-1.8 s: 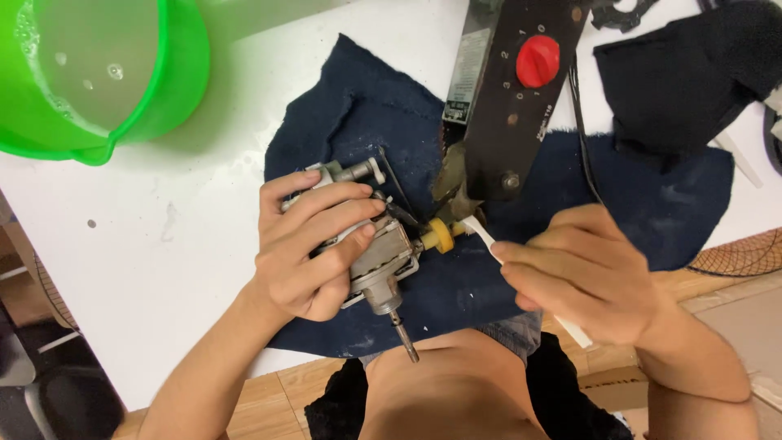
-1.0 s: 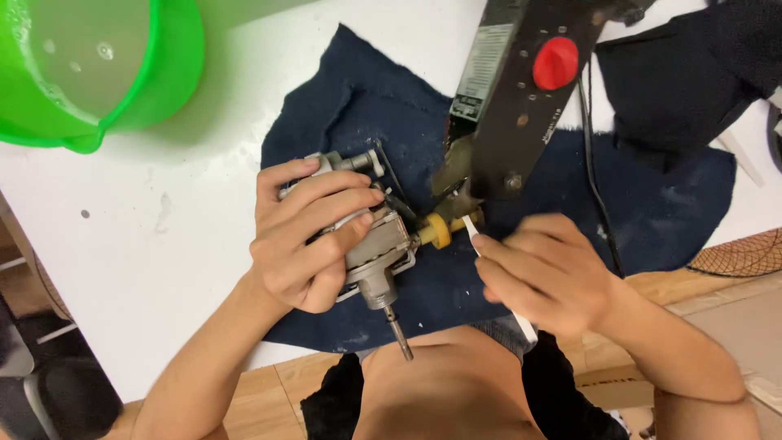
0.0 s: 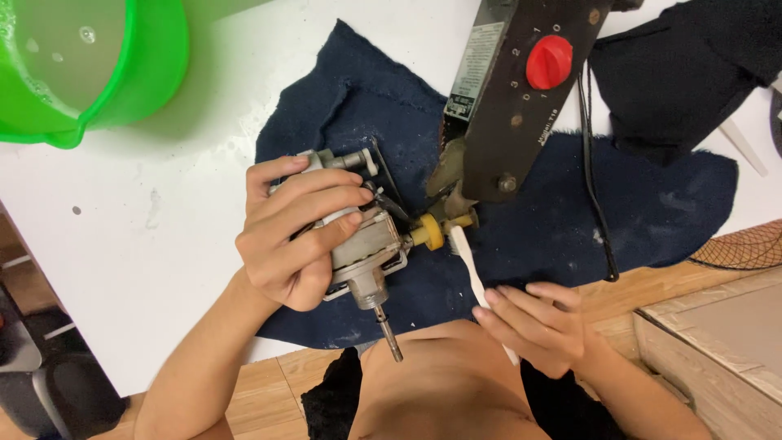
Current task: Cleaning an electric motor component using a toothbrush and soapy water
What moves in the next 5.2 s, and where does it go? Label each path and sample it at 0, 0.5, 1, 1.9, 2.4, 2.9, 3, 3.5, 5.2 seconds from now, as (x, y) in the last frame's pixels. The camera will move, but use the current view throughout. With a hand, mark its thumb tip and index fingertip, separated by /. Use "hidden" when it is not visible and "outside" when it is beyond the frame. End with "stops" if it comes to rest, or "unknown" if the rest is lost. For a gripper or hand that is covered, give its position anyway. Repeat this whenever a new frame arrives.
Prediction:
white toothbrush: (481, 296) (475, 287) (585, 253) (479, 232) (171, 99) outside outside (510, 269) (561, 293)
metal electric fan motor: (354, 238) (363, 243) (358, 245) (355, 238) (338, 251) (324, 249) (331, 249) (333, 246) (337, 243)
left hand: (317, 244)/(357, 231) (320, 248)/(359, 230) (320, 249)/(357, 234) (314, 251)/(359, 232) (308, 254)/(352, 241) (293, 266)/(344, 240) (297, 260)/(350, 238) (279, 192)/(321, 153) (309, 197)/(328, 158)
right hand: (487, 310)/(480, 311) (484, 314)/(480, 303) (585, 284)/(585, 284) (501, 254)/(504, 246) (191, 123)/(192, 108) (152, 33)/(126, 21) (173, 19)/(143, 7) (542, 297)/(520, 281) (599, 271)/(587, 268)

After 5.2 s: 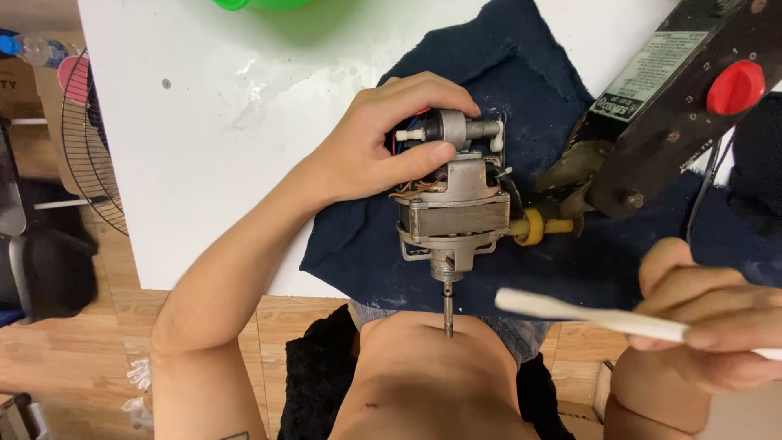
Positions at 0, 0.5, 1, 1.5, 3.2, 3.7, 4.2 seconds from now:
white toothbrush: (641, 325) (541, 292) (513, 297) (554, 283) (530, 311) (514, 317) (516, 335)
left hand: (451, 148)/(473, 115) (442, 222)/(483, 88) (445, 213)/(480, 116) (445, 210)/(481, 115) (447, 212)/(480, 116) (449, 211)/(481, 114) (444, 216)/(475, 120)
right hand: (699, 315)/(679, 309) (584, 313)/(551, 301) (569, 318)/(539, 302) (616, 296)/(589, 291) (592, 322)/(553, 311) (550, 323)/(507, 314) (570, 361)/(547, 338)

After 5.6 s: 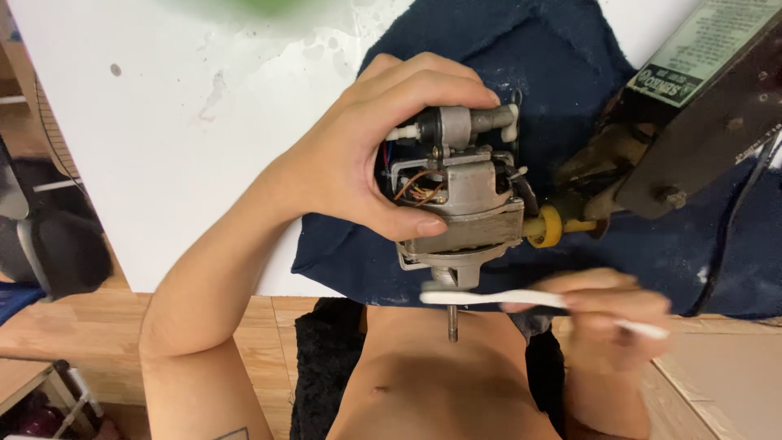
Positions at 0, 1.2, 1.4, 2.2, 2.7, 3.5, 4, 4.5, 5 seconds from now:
white toothbrush: (545, 299) (556, 268) (562, 293) (529, 265) (519, 275) (517, 272) (524, 280) (524, 286) (529, 287)
metal electric fan motor: (462, 213) (465, 212) (457, 211) (443, 213) (456, 214) stops
right hand: (614, 316)/(569, 298) (573, 270)/(562, 274) (551, 284)/(557, 272) (572, 240)/(562, 282) (562, 251)/(551, 283) (574, 244)/(564, 283) (570, 249)/(560, 287) (555, 251)/(559, 293) (576, 249)/(573, 298)

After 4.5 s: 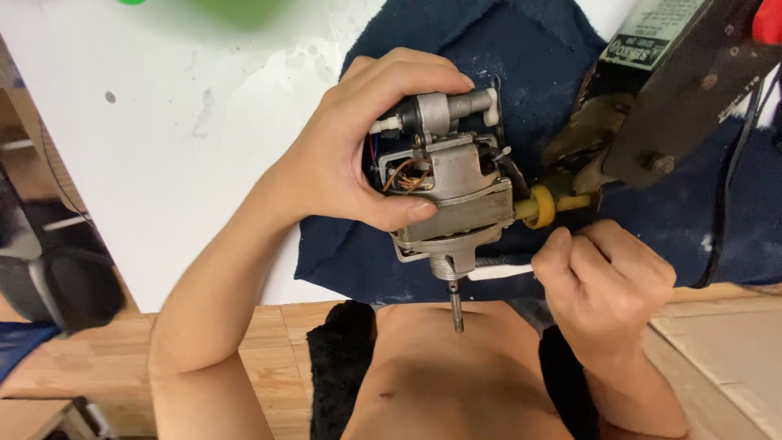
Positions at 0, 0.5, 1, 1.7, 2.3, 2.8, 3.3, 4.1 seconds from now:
white toothbrush: (525, 268) (530, 268) (523, 264) (515, 272) (529, 265) (519, 275) (484, 284) (467, 262)
metal electric fan motor: (450, 198) (450, 198) (449, 200) (452, 200) (449, 201) (451, 200) (447, 201) (432, 192)
left hand: (437, 206)/(465, 88) (440, 201)/(466, 85) (441, 202)/(466, 88) (439, 203)/(466, 87) (438, 202)/(466, 87) (439, 204)/(466, 86) (439, 203)/(464, 92) (440, 193)/(443, 139)
right hand: (552, 229)/(561, 272) (573, 225)/(575, 274) (561, 217)/(571, 270) (549, 227)/(568, 280) (581, 220)/(588, 278) (566, 228)/(569, 274) (524, 237)/(546, 292) (536, 239)/(530, 260)

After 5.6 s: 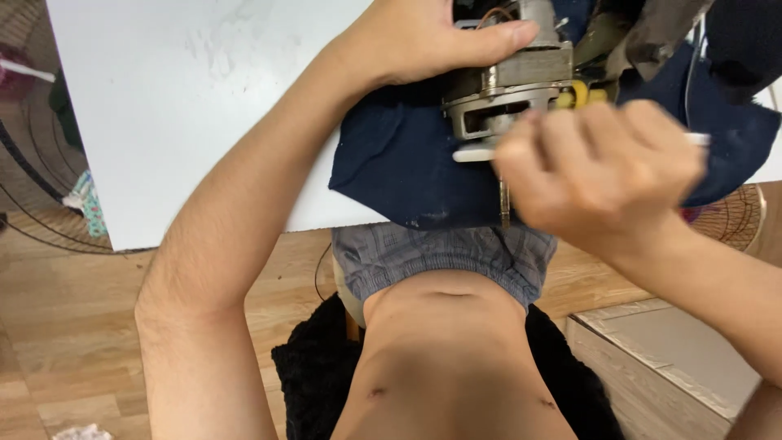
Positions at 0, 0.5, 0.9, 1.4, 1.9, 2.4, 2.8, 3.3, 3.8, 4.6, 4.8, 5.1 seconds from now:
white toothbrush: (495, 154) (552, 142) (582, 147) (567, 156) (530, 173) (546, 164) (535, 178) (554, 164) (558, 163) (550, 163) (535, 170) (520, 171)
metal electric fan motor: (511, 59) (517, 56) (524, 52) (534, 47) (549, 33) (551, 26) stops
right hand: (544, 107)/(546, 139) (590, 98)/(601, 134) (651, 103)/(645, 125) (600, 125)/(600, 156) (568, 134)/(573, 169) (571, 132)/(582, 155) (564, 142)/(572, 177) (584, 132)/(593, 152) (584, 131)/(592, 153) (581, 129)/(586, 152) (568, 136)/(573, 161) (557, 144)/(557, 165)

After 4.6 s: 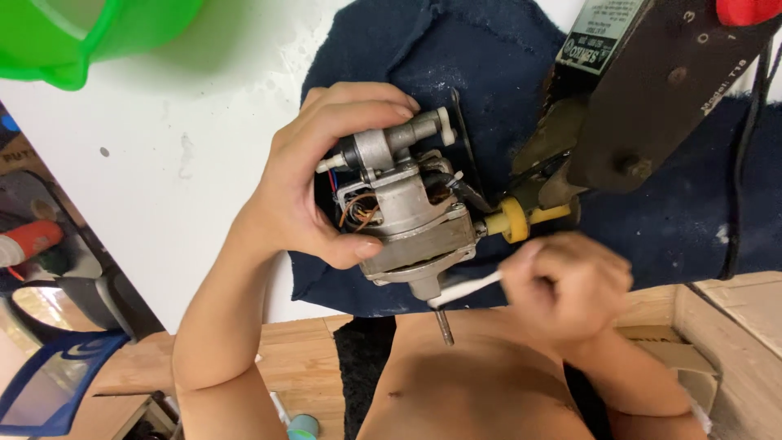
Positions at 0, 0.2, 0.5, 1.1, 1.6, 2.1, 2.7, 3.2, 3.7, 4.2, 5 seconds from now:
white toothbrush: (496, 277) (472, 291) (475, 271) (532, 273) (491, 259) (492, 275) (492, 267) (474, 270) (493, 270) (510, 273) (459, 278)
left hand: (378, 247)/(400, 118) (374, 249)/(399, 122) (377, 247)/(399, 120) (382, 244)/(403, 120) (385, 243)/(403, 119) (390, 240)/(401, 118) (393, 241)/(402, 118) (389, 243)/(404, 118) stops
right hand: (541, 233)/(541, 265) (518, 246)/(520, 279) (522, 237)/(520, 263) (559, 273)/(533, 258) (503, 262)/(519, 277) (491, 271)/(515, 282) (493, 268)/(511, 271) (487, 266)/(510, 276) (493, 266)/(518, 277) (508, 273)/(538, 288) (467, 268)/(511, 297)

